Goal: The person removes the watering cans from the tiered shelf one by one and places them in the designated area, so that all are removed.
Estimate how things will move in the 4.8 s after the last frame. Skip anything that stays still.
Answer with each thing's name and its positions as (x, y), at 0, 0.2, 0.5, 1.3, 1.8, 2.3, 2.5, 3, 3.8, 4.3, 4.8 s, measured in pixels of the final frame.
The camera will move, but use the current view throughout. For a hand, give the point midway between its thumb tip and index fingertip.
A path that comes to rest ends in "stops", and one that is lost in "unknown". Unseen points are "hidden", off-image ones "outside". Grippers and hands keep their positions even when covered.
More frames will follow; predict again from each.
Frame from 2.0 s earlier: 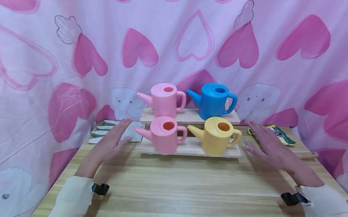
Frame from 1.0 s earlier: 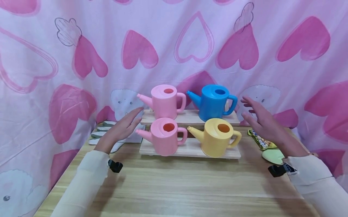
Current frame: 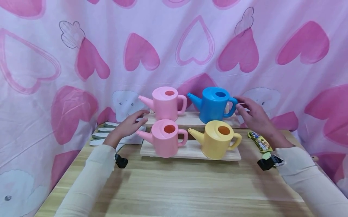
blue watering can: (214, 104) (214, 104) (214, 104) (214, 104) (217, 99) (216, 92) (210, 94) (191, 115) (164, 151) (158, 164) (153, 168)
right hand: (236, 102) (236, 102) (236, 102) (237, 102) (241, 94) (242, 88) (237, 91) (218, 113) (191, 150) (180, 169) (173, 174)

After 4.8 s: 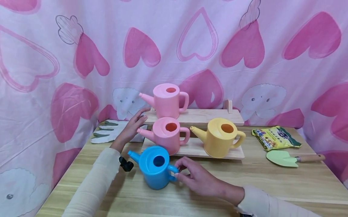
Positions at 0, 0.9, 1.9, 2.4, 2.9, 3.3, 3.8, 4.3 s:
right hand: (174, 174) (172, 170) (183, 98) (181, 93) (180, 96) (181, 97) (182, 96) (185, 89)

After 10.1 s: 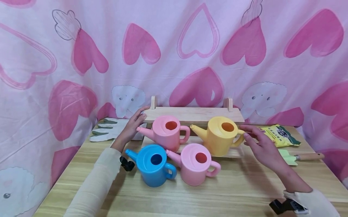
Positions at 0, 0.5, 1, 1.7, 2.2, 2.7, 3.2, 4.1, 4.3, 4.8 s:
yellow watering can: (220, 136) (221, 136) (230, 135) (245, 153) (244, 161) (239, 165) (238, 166) stops
right hand: (243, 131) (240, 134) (253, 136) (274, 155) (272, 165) (264, 168) (262, 169) (248, 143) (234, 135) (204, 131)

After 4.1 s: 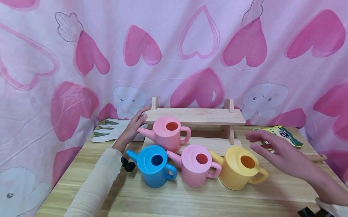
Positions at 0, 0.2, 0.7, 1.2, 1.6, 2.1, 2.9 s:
salmon pink watering can: (167, 134) (167, 134) (167, 134) (167, 134) (167, 134) (167, 134) (184, 112)
right hand: (249, 144) (235, 136) (205, 132) (185, 133) (181, 133) (180, 133) (202, 109)

